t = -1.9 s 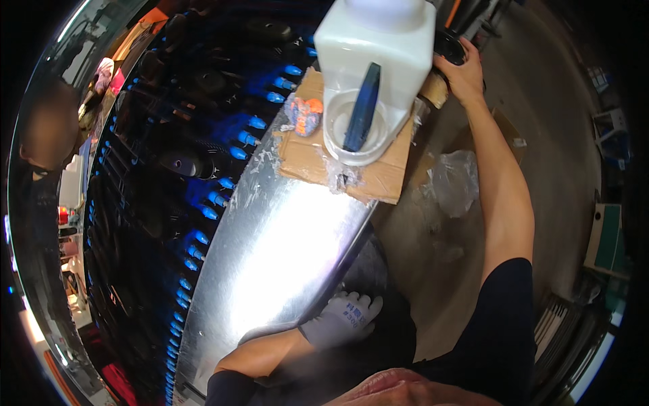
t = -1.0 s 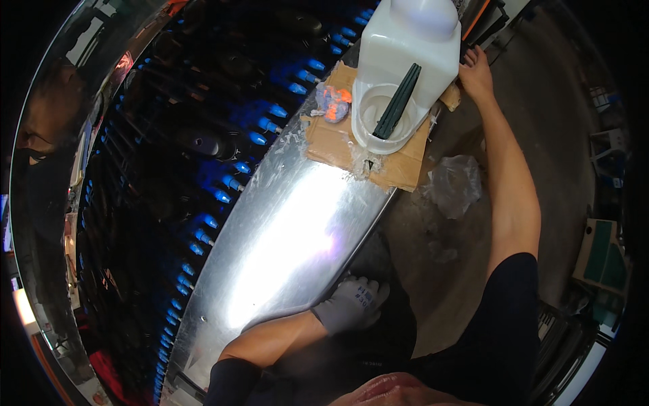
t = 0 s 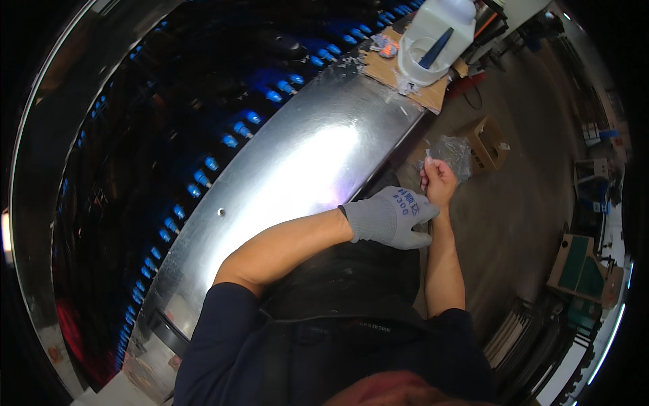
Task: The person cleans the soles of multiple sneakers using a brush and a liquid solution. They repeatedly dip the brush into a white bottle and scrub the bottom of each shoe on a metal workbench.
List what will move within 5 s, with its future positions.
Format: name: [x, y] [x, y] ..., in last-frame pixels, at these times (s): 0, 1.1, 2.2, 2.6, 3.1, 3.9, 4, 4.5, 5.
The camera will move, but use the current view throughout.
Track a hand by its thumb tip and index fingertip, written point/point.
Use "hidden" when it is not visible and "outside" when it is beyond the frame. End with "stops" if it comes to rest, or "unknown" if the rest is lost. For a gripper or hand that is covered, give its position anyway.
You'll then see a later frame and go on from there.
left hand: [425, 241]/[427, 217] [380, 255]/[378, 242] [383, 247]/[387, 233] [384, 244]/[393, 233] [388, 241]/[396, 232] [393, 237]/[401, 228] stops
right hand: [428, 157]/[424, 167] [357, 134]/[355, 130] [342, 72]/[347, 64] [340, 63]/[347, 61] [345, 59]/[348, 55] [345, 47]/[345, 44] [343, 48]/[346, 46] [343, 43]/[346, 43] [340, 63]/[344, 61]

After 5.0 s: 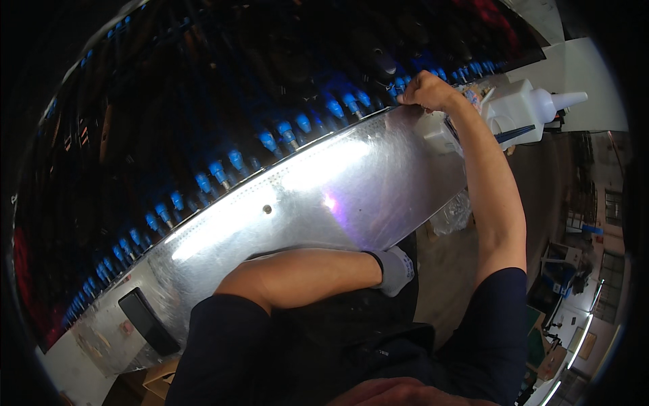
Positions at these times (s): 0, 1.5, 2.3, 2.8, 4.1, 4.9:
left hand: [391, 285]/[397, 278] [396, 281]/[403, 272] [398, 279]/[403, 271] [399, 278]/[403, 271] [402, 274]/[406, 267] [406, 272]/[410, 264]
right hand: [404, 97]/[407, 96] [424, 93]/[424, 92] [440, 91]/[437, 88] [449, 87]/[449, 84] [437, 94]/[436, 93] [449, 93]/[449, 92]

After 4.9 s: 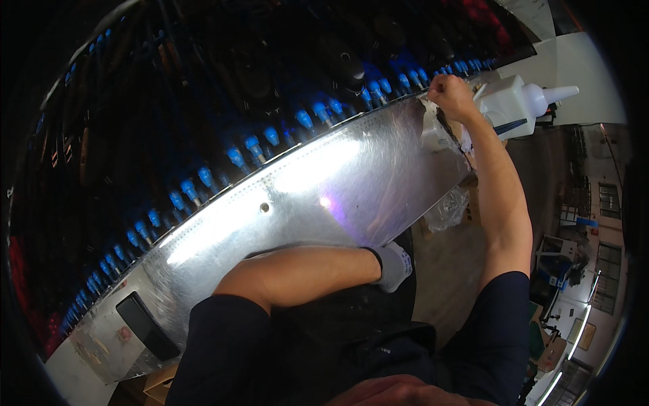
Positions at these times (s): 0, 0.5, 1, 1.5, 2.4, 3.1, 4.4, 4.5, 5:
left hand: [390, 281]/[395, 273] [391, 282]/[395, 272] [393, 281]/[397, 270] [394, 280]/[397, 270] [398, 276]/[402, 268] [396, 280]/[398, 264] [407, 279]/[409, 259] stops
right hand: [433, 93]/[433, 92] [428, 74]/[425, 75] [442, 73]/[439, 77] [398, 95]/[404, 93] [411, 78]/[415, 82] [449, 207]/[448, 206] [511, 233]/[510, 231] [498, 231]/[496, 230] [457, 196]/[463, 201]

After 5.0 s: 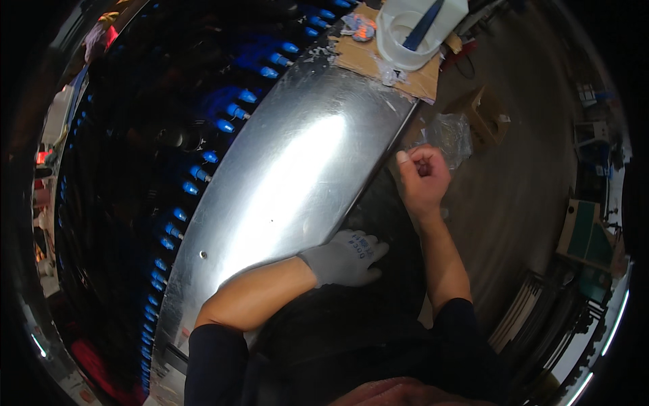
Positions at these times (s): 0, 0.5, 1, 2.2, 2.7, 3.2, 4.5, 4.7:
left hand: [377, 273]/[381, 245] [379, 275]/[376, 259] [383, 266]/[389, 246] [384, 270]/[388, 261] [393, 261]/[400, 241] [156, 107]/[131, 106] [300, 186]/[268, 105] [297, 179]/[269, 100]
right hand: [398, 154]/[409, 157] [337, 179]/[336, 165] [257, 194]/[246, 150] [235, 224]/[217, 211] [302, 185]/[287, 165] [347, 140]/[347, 137] [416, 28]/[434, 15] [414, 21]/[425, 15]

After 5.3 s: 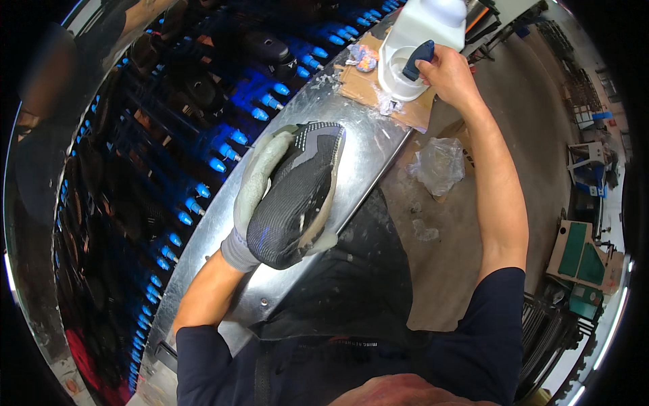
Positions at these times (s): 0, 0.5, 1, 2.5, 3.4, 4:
blue-handled brush: [419, 59] [439, 58] [448, 74] [388, 178] [373, 211] [387, 211]
black and grey knit sneaker: [296, 191] [283, 205] [288, 199] [277, 195] [305, 174] [306, 171]
left hand: [341, 240]/[300, 145] [293, 250]/[259, 193] [278, 237]/[258, 195] [237, 219]/[235, 192] [307, 219]/[299, 173] [295, 224]/[278, 168]
right hand: [418, 61]/[424, 63] [439, 55]/[445, 64] [454, 79]/[445, 77] [372, 190]/[377, 176] [365, 210]/[361, 202] [378, 214]/[378, 204]

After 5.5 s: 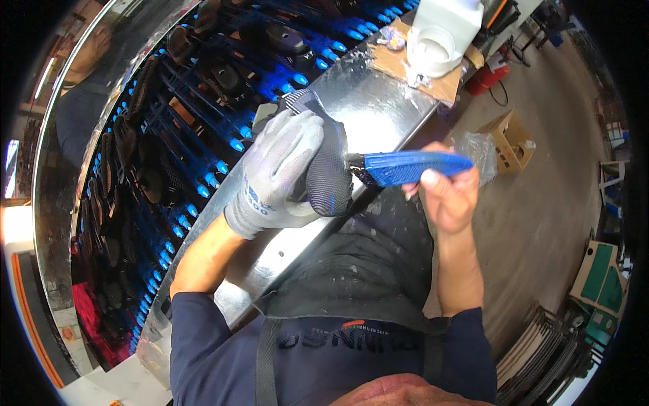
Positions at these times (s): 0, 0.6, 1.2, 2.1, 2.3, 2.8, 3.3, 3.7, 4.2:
blue-handled brush: [410, 166] [411, 159] [434, 147] [446, 130] [440, 120] [434, 109] [487, 76] [473, 55] [445, 47]
black and grey knit sneaker: [319, 150] [320, 148] [332, 137] [353, 83] [357, 70] [357, 59] [312, 62] [320, 84] [327, 124]
left hand: [327, 188]/[324, 128] [319, 184]/[326, 120] [330, 173]/[343, 105] [341, 129]/[363, 45] [344, 111]/[366, 40] [347, 96]/[367, 35] [321, 114]/[309, 62] [288, 101]/[309, 69] [300, 140]/[316, 111]
right hand: [426, 166]/[414, 158] [429, 167]/[415, 154] [446, 157]/[439, 146] [452, 138]/[458, 107] [451, 125]/[456, 100] [456, 114]/[451, 90] [493, 78]/[487, 80] [471, 52]/[470, 56] [445, 47]/[453, 49]

